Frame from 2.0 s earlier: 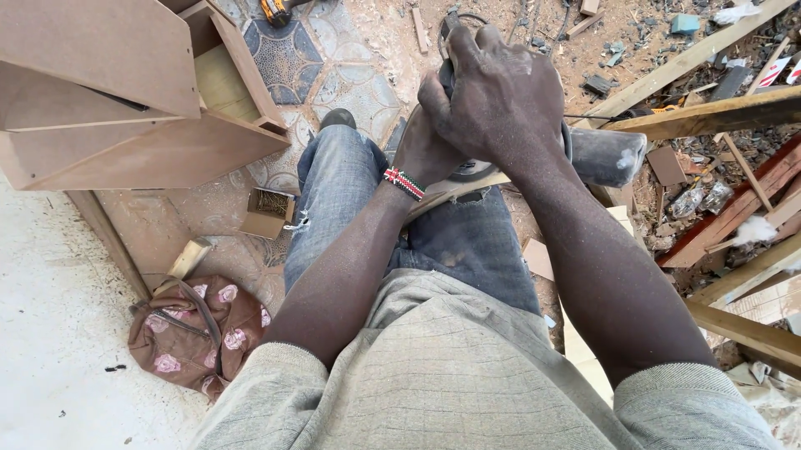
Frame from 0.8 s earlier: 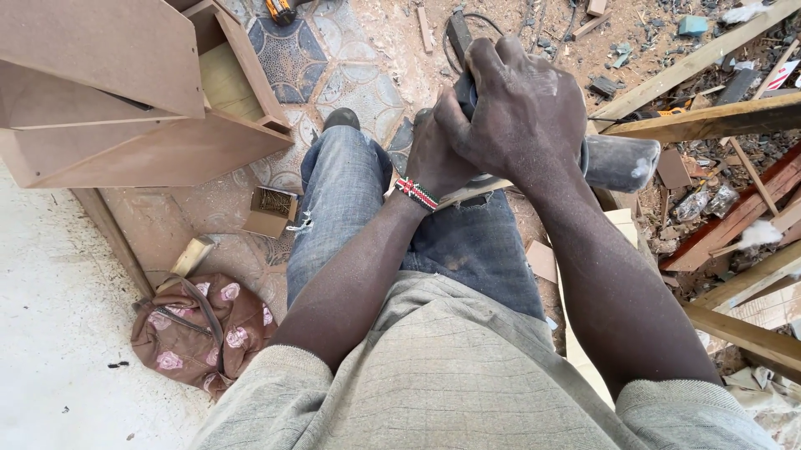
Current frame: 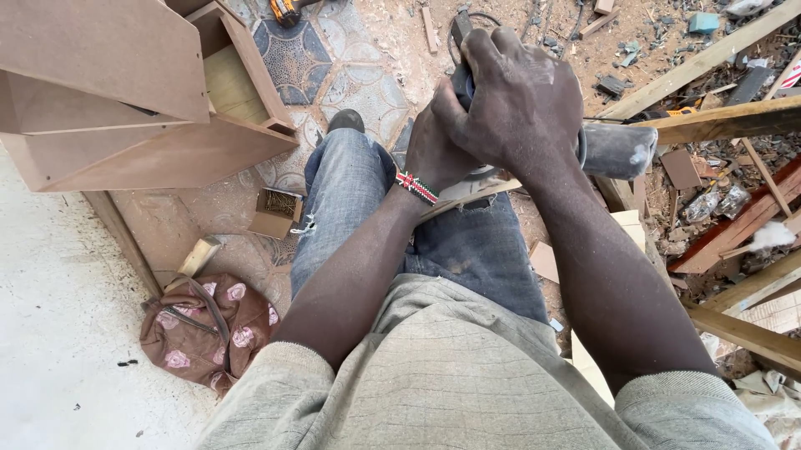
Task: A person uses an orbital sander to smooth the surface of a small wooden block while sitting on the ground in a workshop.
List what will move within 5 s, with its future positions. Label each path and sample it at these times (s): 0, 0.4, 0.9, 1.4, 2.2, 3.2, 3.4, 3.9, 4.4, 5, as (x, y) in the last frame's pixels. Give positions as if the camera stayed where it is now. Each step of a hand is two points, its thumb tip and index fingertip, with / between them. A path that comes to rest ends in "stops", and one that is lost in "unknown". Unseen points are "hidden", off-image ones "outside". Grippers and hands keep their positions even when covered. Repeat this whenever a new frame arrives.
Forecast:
orbital sander with dust canister: (507, 129) (502, 132) (499, 136) (498, 140) (496, 135) (510, 107) (501, 100) (498, 103) (485, 101) (475, 102)
left hand: (502, 145)/(484, 112) (498, 150)/(479, 117) (493, 153)/(475, 121) (496, 157)/(476, 125) (492, 151)/(471, 120) (504, 123)/(482, 82) (501, 112)/(479, 72) (490, 118)/(469, 83) (488, 126)/(466, 90) (485, 127)/(461, 91)
right hand: (445, 79)/(480, 51) (441, 81)/(470, 52) (438, 91)/(467, 59) (428, 107)/(464, 83) (433, 99)/(463, 71) (452, 57)/(471, 36) (444, 36)/(468, 33) (429, 39)/(459, 32) (421, 55)/(441, 46) (408, 57)/(425, 52)

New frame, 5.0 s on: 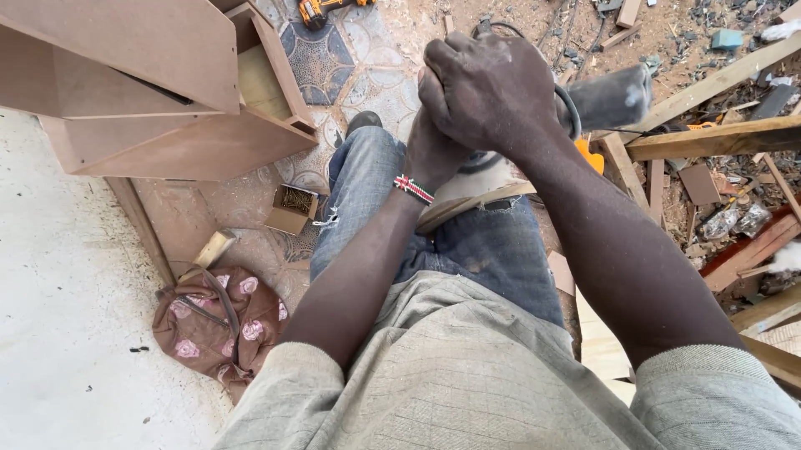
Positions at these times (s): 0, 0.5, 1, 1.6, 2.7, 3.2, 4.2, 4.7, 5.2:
orbital sander with dust canister: (491, 115) (491, 125) (477, 117) (493, 134) (514, 128) (534, 120) (539, 127) (534, 130) (530, 127)
left hand: (499, 139)/(477, 104) (494, 148)/(473, 112) (490, 146)/(469, 111) (500, 165)/(478, 126) (519, 167)/(499, 125) (531, 155)/(511, 113) (535, 158)/(516, 114) (529, 167)/(512, 121) (530, 162)/(510, 117)
right hand: (428, 68)/(444, 64) (424, 73)/(440, 72) (406, 77)/(421, 73) (421, 95)/(437, 85) (452, 89)/(470, 85) (485, 69)/(496, 59) (482, 74)/(509, 64) (477, 83)/(501, 71) (468, 71)/(495, 70)

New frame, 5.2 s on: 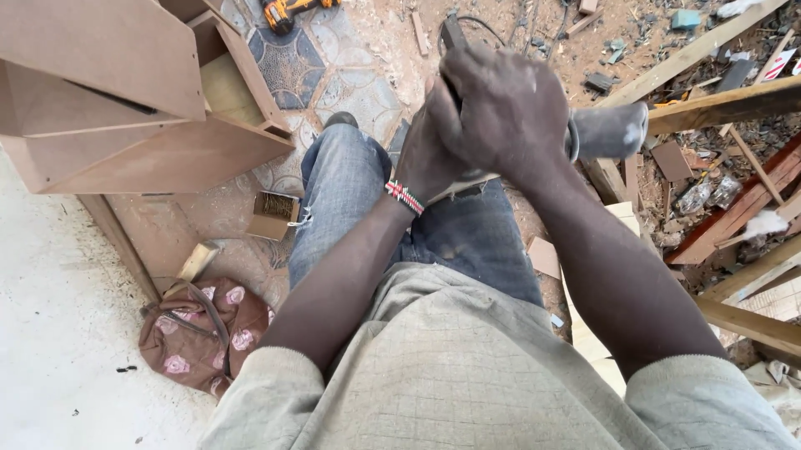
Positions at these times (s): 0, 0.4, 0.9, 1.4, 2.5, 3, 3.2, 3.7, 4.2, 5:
orbital sander with dust canister: (498, 127) (493, 111) (496, 99) (545, 134) (524, 126) (533, 117) (521, 119) (513, 118) (529, 116) (486, 116)
small pale wooden block: (461, 188) (461, 188) (461, 188) (461, 170) (461, 186) stops
left hand: (501, 162)/(479, 118) (501, 147)/(479, 104) (503, 127)/(480, 84) (463, 207)/(430, 164) (542, 141)/(531, 98) (549, 134)/(535, 87) (530, 137)/(518, 94) (519, 137)/(506, 90) (533, 135)/(521, 97) (488, 141)/(474, 109)
right hand: (431, 77)/(459, 74) (431, 61)/(451, 52) (441, 67)/(473, 24) (544, 84)/(570, 49) (494, 81)/(508, 62) (495, 75)/(512, 54) (480, 79)/(492, 45) (466, 79)/(474, 51) (484, 82)/(500, 61) (430, 93)/(446, 72)

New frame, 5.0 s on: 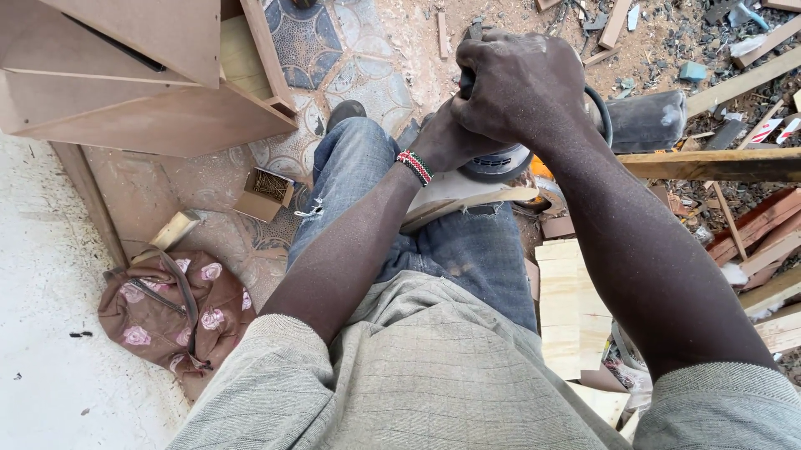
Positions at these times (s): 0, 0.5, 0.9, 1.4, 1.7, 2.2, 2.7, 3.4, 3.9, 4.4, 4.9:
orbital sander with dust canister: (511, 125) (514, 127) (528, 129) (539, 134) (542, 137) (545, 127) (537, 138) (540, 128) (541, 129) (542, 128) (549, 131)
left hand: (507, 150)/(497, 117) (512, 150)/(499, 126) (532, 152)/(524, 112) (543, 151)/(538, 111) (549, 158)/(543, 116) (547, 147)/(547, 106) (537, 161)/(535, 116) (538, 156)/(544, 103) (538, 157)/(544, 105) (536, 153)/(542, 97) (541, 163)/(559, 103)
right hand: (461, 93)/(480, 75) (472, 89)/(489, 73) (499, 85)/(529, 44) (524, 86)/(545, 60) (529, 94)/(553, 71) (529, 82)/(552, 62) (517, 98)/(543, 70) (527, 87)/(547, 66) (526, 96)/(547, 74) (530, 97)/(552, 74) (533, 100)/(556, 81)

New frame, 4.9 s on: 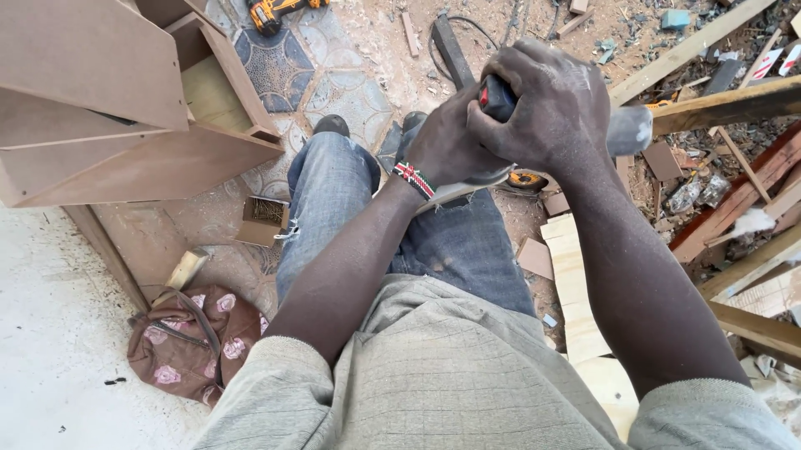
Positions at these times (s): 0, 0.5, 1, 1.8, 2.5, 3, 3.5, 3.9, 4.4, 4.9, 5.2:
orbital sander with dust canister: (503, 125) (510, 121) (506, 121) (477, 122) (475, 121) (477, 123) (497, 110) (501, 104) (485, 105) (478, 106) (468, 105)
left hand: (505, 157)/(510, 95) (514, 149)/(509, 98) (504, 156)/(490, 87) (473, 146)/(461, 90) (474, 149)/(461, 93) (481, 149)/(468, 95) (501, 139)/(492, 82) (510, 128)/(498, 82) (493, 126)/(477, 98) (486, 127)/(467, 91) (476, 130)/(458, 95)
right hand: (477, 99)/(496, 76) (489, 100)/(503, 69) (463, 102)/(480, 76) (435, 105)/(451, 77) (436, 107)/(452, 78) (437, 102)/(451, 74) (473, 86)/(487, 48) (474, 73)/(488, 42) (441, 78)/(466, 22) (426, 78)/(445, 27) (415, 82)/(433, 26)

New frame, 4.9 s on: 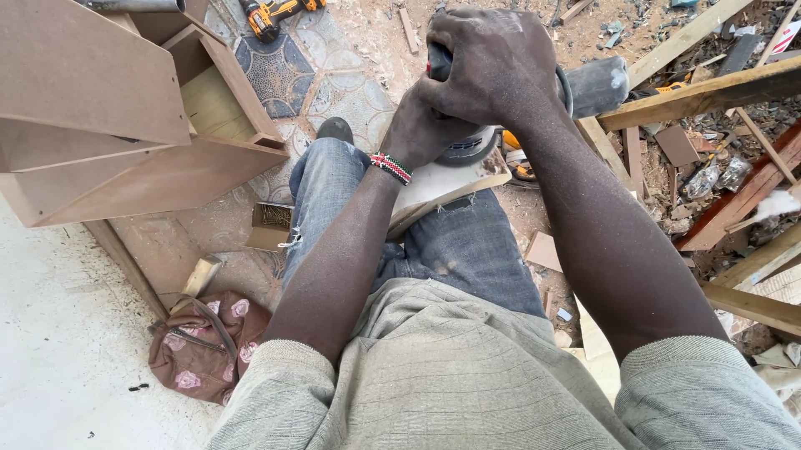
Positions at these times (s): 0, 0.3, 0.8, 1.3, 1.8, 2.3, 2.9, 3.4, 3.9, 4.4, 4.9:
orbital sander with dust canister: (476, 106) (466, 106) (454, 111) (438, 114) (436, 117) (485, 107) (511, 109) (485, 110) (453, 111) (464, 103) (485, 101)
left hand: (484, 127)/(464, 92) (475, 131)/(455, 96) (467, 137)/(447, 103) (455, 141)/(435, 107) (453, 144)/(434, 110) (495, 133)/(479, 90) (527, 129)/(506, 89) (498, 135)/(479, 96) (467, 136)/(442, 105) (475, 126)/(459, 93) (495, 122)/(477, 88)
right hand: (422, 81)/(439, 30) (411, 86)/(426, 29) (399, 91)/(409, 49) (381, 99)/(387, 67) (376, 105)/(388, 78) (437, 76)/(460, 29) (479, 73)/(503, 48) (438, 81)/(464, 26) (393, 87)/(409, 48) (410, 78)/(426, 43) (444, 70)/(461, 28)

